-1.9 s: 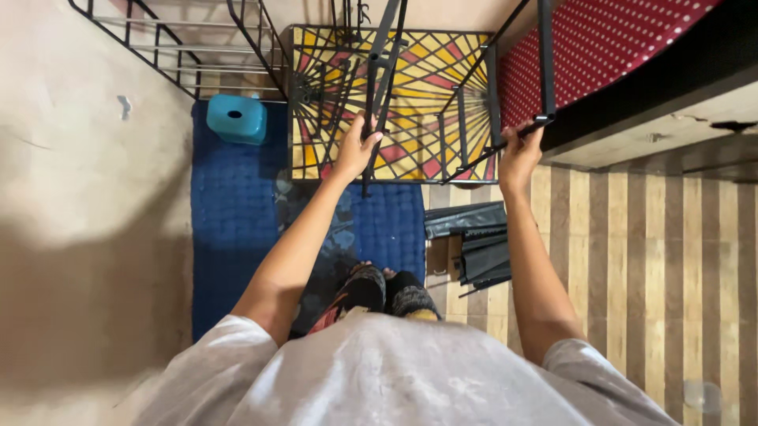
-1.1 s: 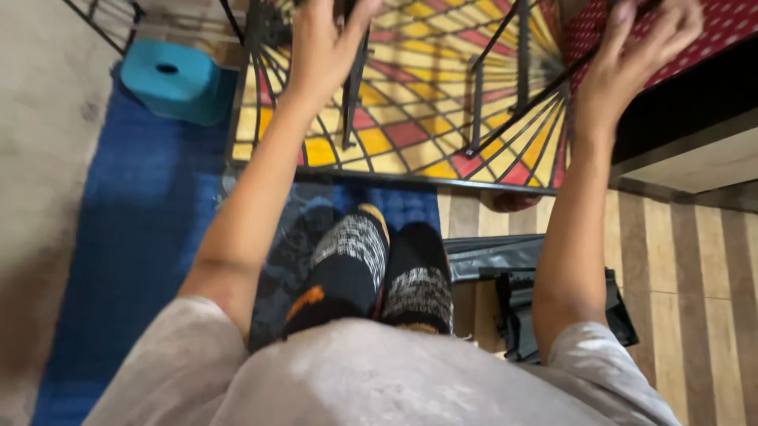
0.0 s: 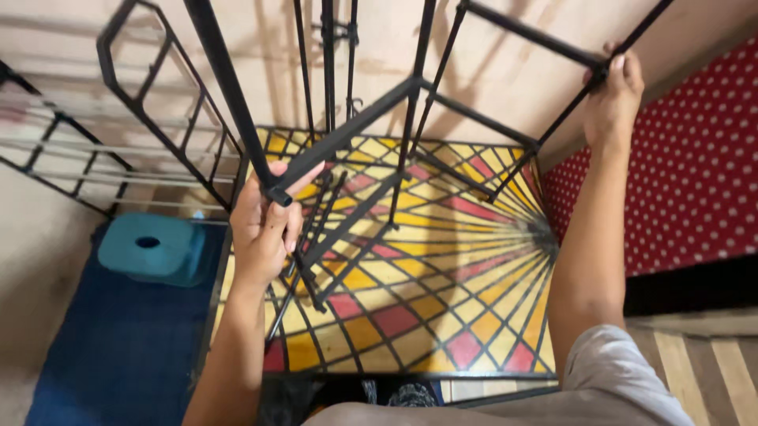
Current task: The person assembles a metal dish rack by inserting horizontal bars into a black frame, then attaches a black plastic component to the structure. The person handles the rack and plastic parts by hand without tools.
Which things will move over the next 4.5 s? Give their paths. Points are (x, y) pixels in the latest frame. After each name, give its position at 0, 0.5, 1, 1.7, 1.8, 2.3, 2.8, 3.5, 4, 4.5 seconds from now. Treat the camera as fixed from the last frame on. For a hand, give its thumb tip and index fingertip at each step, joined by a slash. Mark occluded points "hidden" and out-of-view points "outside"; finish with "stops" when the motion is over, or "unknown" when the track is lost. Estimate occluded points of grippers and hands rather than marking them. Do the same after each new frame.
black ladder-shaped rack side frame: (343, 136) (321, 123) (342, 149) (409, 202) (417, 204) (438, 234) (561, 339) (555, 337) (422, 224) (321, 225)
black ladder-shaped rack side frame: (533, 41) (508, 51) (422, 194) stops
black metal rod: hidden hidden hidden hidden hidden hidden hidden outside (558, 362) (422, 324)
left hand: (280, 197)/(281, 166) (257, 193)/(256, 158) (261, 194)/(270, 166) (347, 167)/(355, 161) (362, 196)/(361, 181) (375, 236)/(379, 220) (512, 311)/(521, 310) (513, 321)/(524, 316) (385, 268)/(384, 242) (296, 273)/(294, 254)
right hand: (619, 54)/(610, 46) (607, 44)/(590, 36) (568, 85)/(595, 70) (474, 210)/(481, 195) (477, 211)/(482, 197) (517, 262)/(524, 247) outside/(647, 424) outside (569, 382)/(571, 370) (431, 332)/(426, 317)

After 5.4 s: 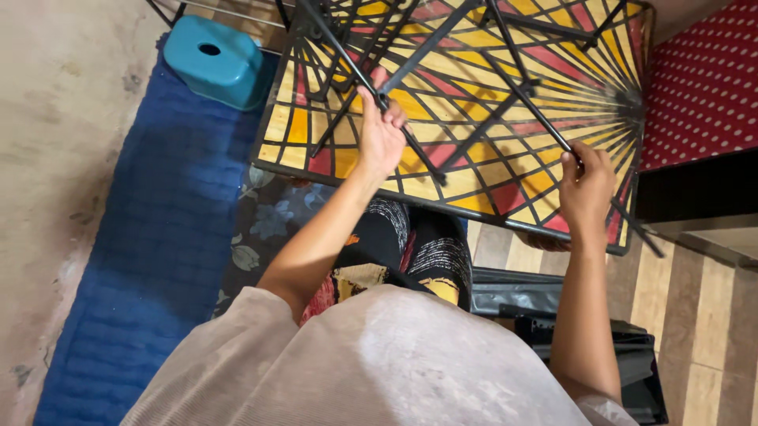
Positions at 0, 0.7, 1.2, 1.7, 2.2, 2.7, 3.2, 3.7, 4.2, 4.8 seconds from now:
black ladder-shaped rack side frame: (426, 47) (425, 101) (416, 98) (388, 79) stops
black metal rod: (568, 150) (521, 119) (543, 157) (551, 185) (550, 194) (558, 250) (574, 232) (484, 98) (447, 155) (552, 188)
black shelf sheet: (622, 373) (622, 373) (622, 373) (622, 373) (622, 373) (558, 340) (734, 332) (612, 148) (424, 71) (402, 68)
left hand: (363, 90)/(384, 70) (408, 142)/(420, 150) (403, 138)/(425, 174) (468, 176)/(462, 187) (564, 206)/(566, 206) (564, 257)/(562, 256) (585, 235)/(581, 239) (512, 126)/(508, 123) (410, 84)/(429, 96) (390, 91)/(409, 101)
right hand: (566, 154)/(570, 148) (509, 158)/(526, 158) (522, 142)/(540, 144) (545, 188)/(553, 180) (612, 268)/(628, 265) (541, 337)/(543, 347) (649, 312)/(659, 307) (524, 208)/(531, 185) (435, 144)/(442, 129) (538, 187)/(545, 173)

